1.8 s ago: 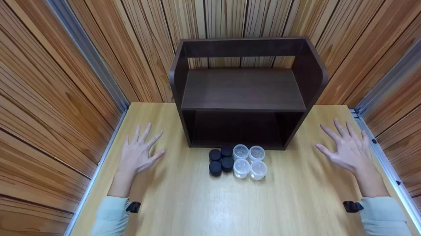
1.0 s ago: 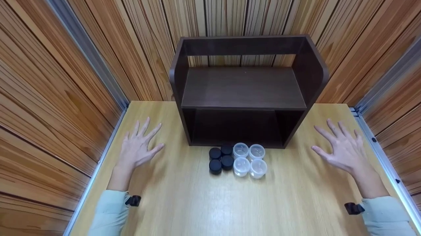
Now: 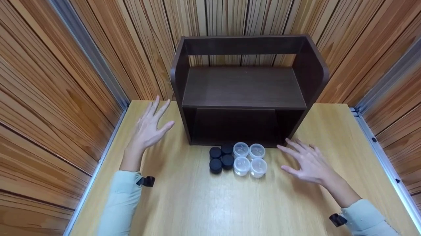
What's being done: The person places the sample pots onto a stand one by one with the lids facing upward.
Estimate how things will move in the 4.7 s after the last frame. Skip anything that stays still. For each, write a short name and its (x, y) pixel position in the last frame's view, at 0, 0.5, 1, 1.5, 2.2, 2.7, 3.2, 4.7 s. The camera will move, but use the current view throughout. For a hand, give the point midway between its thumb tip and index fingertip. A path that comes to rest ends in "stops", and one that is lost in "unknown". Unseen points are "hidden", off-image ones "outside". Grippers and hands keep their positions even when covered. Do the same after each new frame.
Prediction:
clear plastic sample pot: (259, 168) (259, 168) (259, 168) (259, 168) (259, 168) (259, 169) (259, 169) (263, 136)
left hand: (174, 112) (169, 101) (169, 89) (176, 81) (180, 82) stops
right hand: (282, 157) (274, 159) (266, 165) (263, 168) (261, 171) (261, 172) (262, 172) (266, 139)

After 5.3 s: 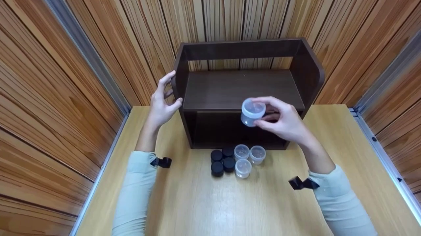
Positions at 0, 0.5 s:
clear plastic sample pot: (253, 112) (239, 91)
right hand: (257, 113) (242, 93)

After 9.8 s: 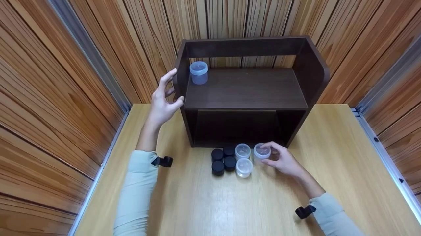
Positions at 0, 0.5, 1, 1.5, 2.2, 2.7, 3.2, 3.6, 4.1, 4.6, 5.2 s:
clear plastic sample pot: (262, 153) (267, 145) (266, 137) (266, 124) (253, 107) (240, 99) (220, 90) (208, 85) (201, 85) (199, 88) (197, 89)
right hand: (264, 155) (270, 148) (270, 139) (270, 126) (257, 108) (242, 100) (222, 91) (209, 85) (203, 85) (201, 89) (199, 90)

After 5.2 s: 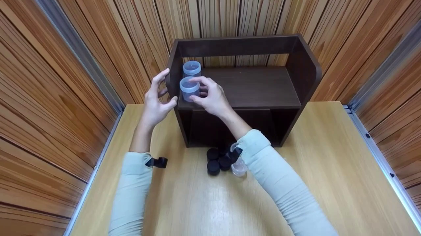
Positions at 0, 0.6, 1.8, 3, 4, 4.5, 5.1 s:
right hand: (193, 90) (194, 90) (226, 92) (261, 112) (262, 137) (256, 141) (250, 146)

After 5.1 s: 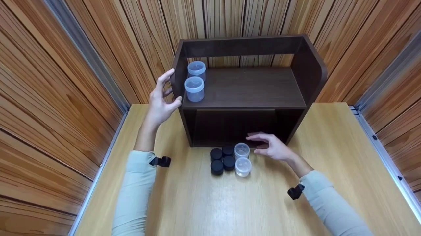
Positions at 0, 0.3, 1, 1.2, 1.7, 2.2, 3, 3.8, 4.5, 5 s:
clear plastic sample pot: (241, 151) (241, 151) (242, 151) (242, 151) (242, 151) (246, 149) (250, 141) (245, 128) (243, 92) (237, 71)
right hand: (254, 147) (250, 149) (246, 155) (245, 155) (245, 155) (250, 151) (253, 143) (250, 131) (247, 92) (239, 71)

